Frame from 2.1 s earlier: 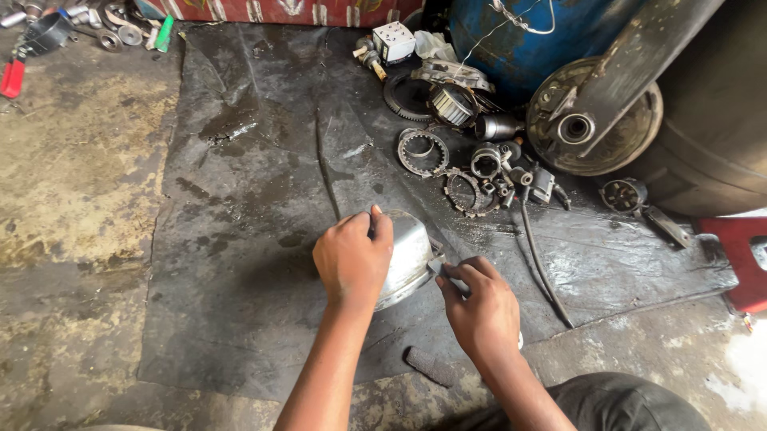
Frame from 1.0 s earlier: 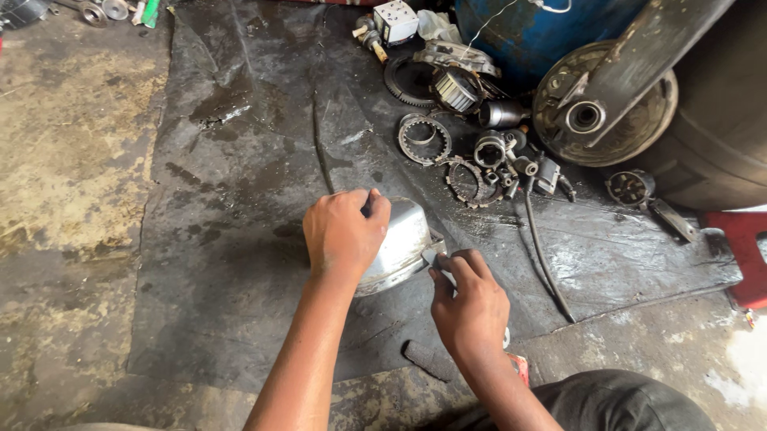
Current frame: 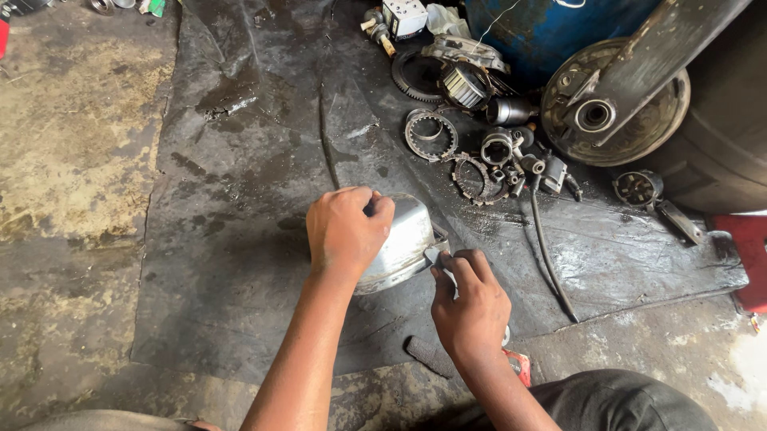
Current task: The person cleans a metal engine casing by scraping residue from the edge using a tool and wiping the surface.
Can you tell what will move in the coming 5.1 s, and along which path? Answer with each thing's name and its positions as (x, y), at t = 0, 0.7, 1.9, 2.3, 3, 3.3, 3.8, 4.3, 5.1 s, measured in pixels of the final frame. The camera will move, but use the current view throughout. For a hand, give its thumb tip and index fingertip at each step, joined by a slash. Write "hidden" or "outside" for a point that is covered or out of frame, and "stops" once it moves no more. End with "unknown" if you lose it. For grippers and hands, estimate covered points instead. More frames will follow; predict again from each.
silver metal engine casing: (389, 244) (392, 246) (389, 245) (391, 243) (392, 244) (391, 247) (392, 248) (394, 248) (383, 269)
flat metal scraper blade: (447, 272) (459, 289) (457, 267) (452, 278) (449, 282) (450, 283) (450, 283) (452, 281) (440, 327)
left hand: (380, 193)/(371, 209) (381, 191)/(372, 207) (384, 193)/(378, 209) (382, 189)/(368, 209) (387, 194)/(374, 215) (389, 194)/(374, 214) (389, 198)/(374, 215) (388, 201)/(371, 219) (397, 221)/(366, 241)
right hand: (438, 270)/(444, 261) (442, 289)/(451, 273) (442, 265)/(447, 251) (441, 277)/(446, 268) (438, 279)/(444, 270) (438, 280)/(443, 271) (438, 279)/(442, 266) (440, 277)/(445, 264) (445, 286)/(432, 282)

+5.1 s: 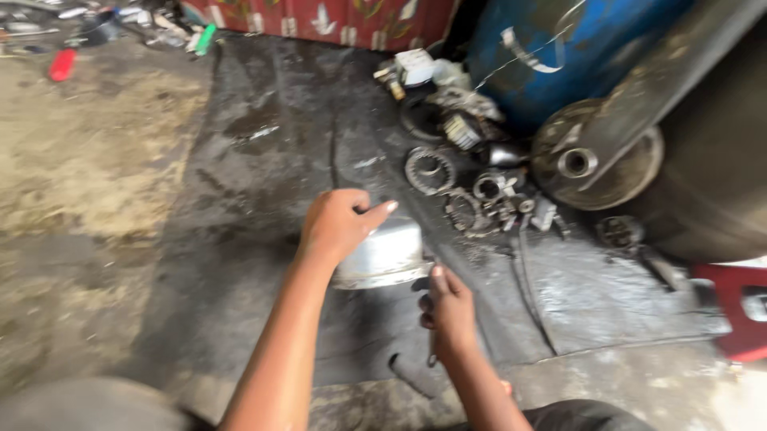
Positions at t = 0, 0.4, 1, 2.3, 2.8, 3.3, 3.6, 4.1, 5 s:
silver metal engine casing: (379, 251) (386, 228) (389, 229) (394, 229) (387, 230) (387, 230) (387, 230) (389, 232) (391, 224)
flat metal scraper blade: (433, 311) (460, 261) (443, 266) (531, 228) (435, 271) (428, 275) (429, 275) (429, 271) (460, 267)
left hand: (392, 206)/(364, 225) (393, 189)/(373, 192) (382, 194)/(373, 193) (387, 198)/(377, 209) (383, 195)/(376, 191) (382, 199)/(376, 191) (381, 199)/(376, 192) (383, 200)/(379, 193) (382, 183)/(373, 198)
right hand: (438, 272)/(427, 270) (450, 259)/(455, 241) (428, 263)/(429, 246) (519, 203)/(522, 194) (419, 264)/(426, 252) (417, 265)/(422, 255) (419, 265)/(423, 255) (419, 260)/(425, 251) (452, 267)/(457, 249)

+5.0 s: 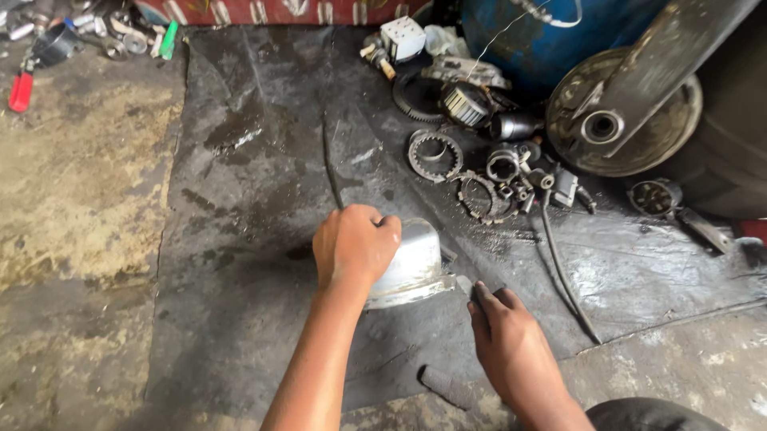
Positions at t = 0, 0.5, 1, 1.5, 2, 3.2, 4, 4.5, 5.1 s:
silver metal engine casing: (400, 263) (403, 262) (396, 264) (396, 264) (388, 265) (381, 267) (388, 261) stops
flat metal scraper blade: (479, 304) (475, 312) (448, 306) (449, 301) (476, 312) (492, 306) (457, 302) (481, 272) (458, 298)
right hand: (470, 305)/(475, 283) (459, 314)/(457, 285) (446, 316)/(444, 286) (447, 306)/(446, 274) (459, 316)/(454, 293) (474, 309)/(468, 286) (448, 306)/(443, 285) (467, 277)/(468, 266) (447, 299)/(448, 286)

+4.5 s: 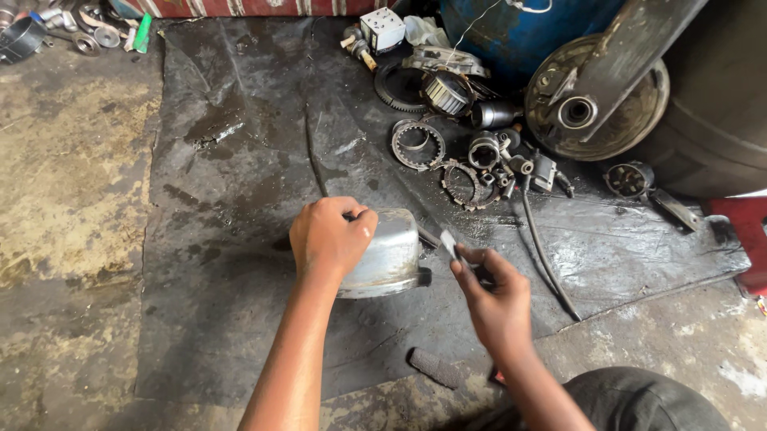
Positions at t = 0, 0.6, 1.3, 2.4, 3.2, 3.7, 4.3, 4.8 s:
silver metal engine casing: (374, 254) (377, 251) (374, 255) (366, 245) (371, 236) (372, 240) (413, 230) (409, 233)
flat metal scraper blade: (464, 262) (442, 288) (436, 292) (448, 295) (451, 273) (467, 260) (460, 262) (485, 263)
left hand: (365, 214)/(364, 220) (366, 212)/(364, 221) (367, 216)/(371, 217) (365, 200)/(324, 197) (322, 207)/(335, 196) (333, 198)/(331, 220) (412, 189)/(375, 219) (423, 214)/(394, 210)
right hand: (451, 267)/(452, 257) (431, 289)/(432, 277) (430, 291)/(428, 273) (431, 295)/(424, 275) (439, 258)/(438, 263) (469, 247)/(460, 256) (453, 252)/(455, 254) (480, 235)/(480, 250)

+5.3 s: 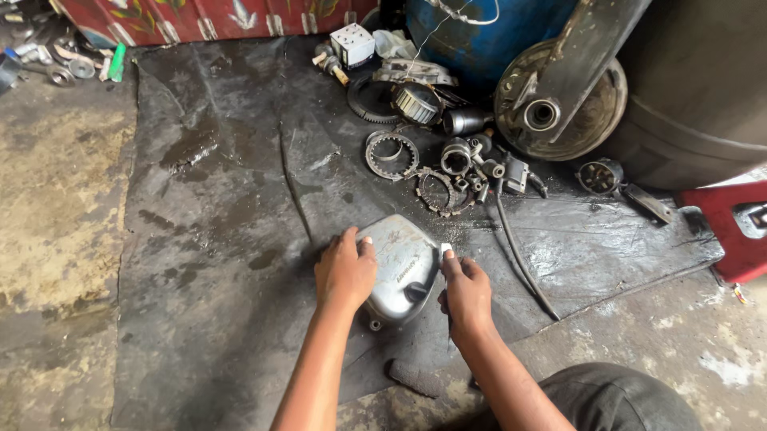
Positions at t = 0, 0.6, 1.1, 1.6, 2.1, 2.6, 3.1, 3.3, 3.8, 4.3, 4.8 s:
silver metal engine casing: (393, 268) (395, 285) (376, 262) (391, 263) (415, 303) (410, 305) (412, 303) (410, 303) (412, 304) (410, 306) (408, 310)
flat metal scraper blade: (449, 285) (454, 278) (468, 260) (456, 313) (469, 260) (483, 267) (469, 277) (468, 277) (476, 266) (472, 272) (466, 290)
left hand: (367, 238)/(353, 227) (355, 215)/(361, 253) (332, 235)/(332, 262) (302, 232)/(329, 234) (373, 240)/(390, 283) (410, 277)/(388, 277) (418, 270)/(399, 276) (420, 271)/(396, 278) (421, 272)/(400, 280) (424, 271)/(403, 270) (422, 276)/(393, 292)
right hand: (452, 254)/(451, 259) (461, 239)/(434, 243) (479, 227)/(465, 247) (471, 239)/(449, 256) (472, 231)/(454, 246) (462, 256)/(472, 257) (453, 264)/(466, 267) (449, 263)/(464, 268) (450, 254)/(467, 261) (454, 257)/(471, 267) (463, 275)/(462, 273)

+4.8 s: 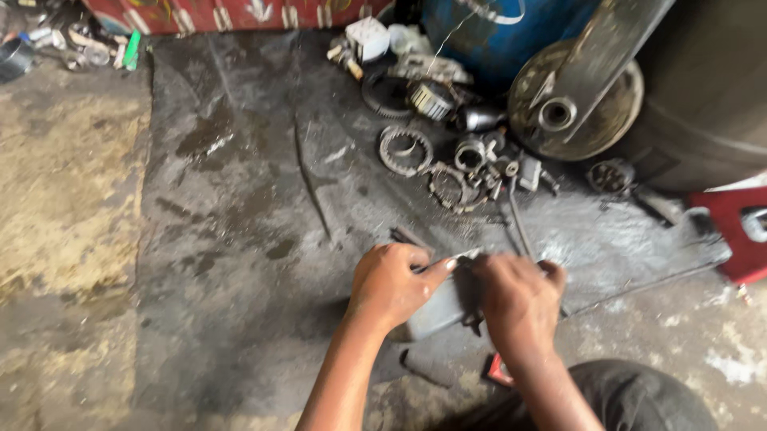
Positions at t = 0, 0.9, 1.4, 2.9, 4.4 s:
silver metal engine casing: (434, 299) (442, 292) (447, 292) stops
flat metal scraper blade: (491, 280) (513, 262) (515, 260) (504, 265) (512, 263)
left hand: (449, 266)/(417, 281) (447, 256)/(429, 264) (455, 254)/(431, 253) (454, 254)/(436, 267) (454, 265)/(434, 276)
right hand: (488, 266)/(487, 263) (491, 241)/(506, 248) (492, 238)/(506, 241) (483, 246)/(500, 264) (492, 242)/(505, 257)

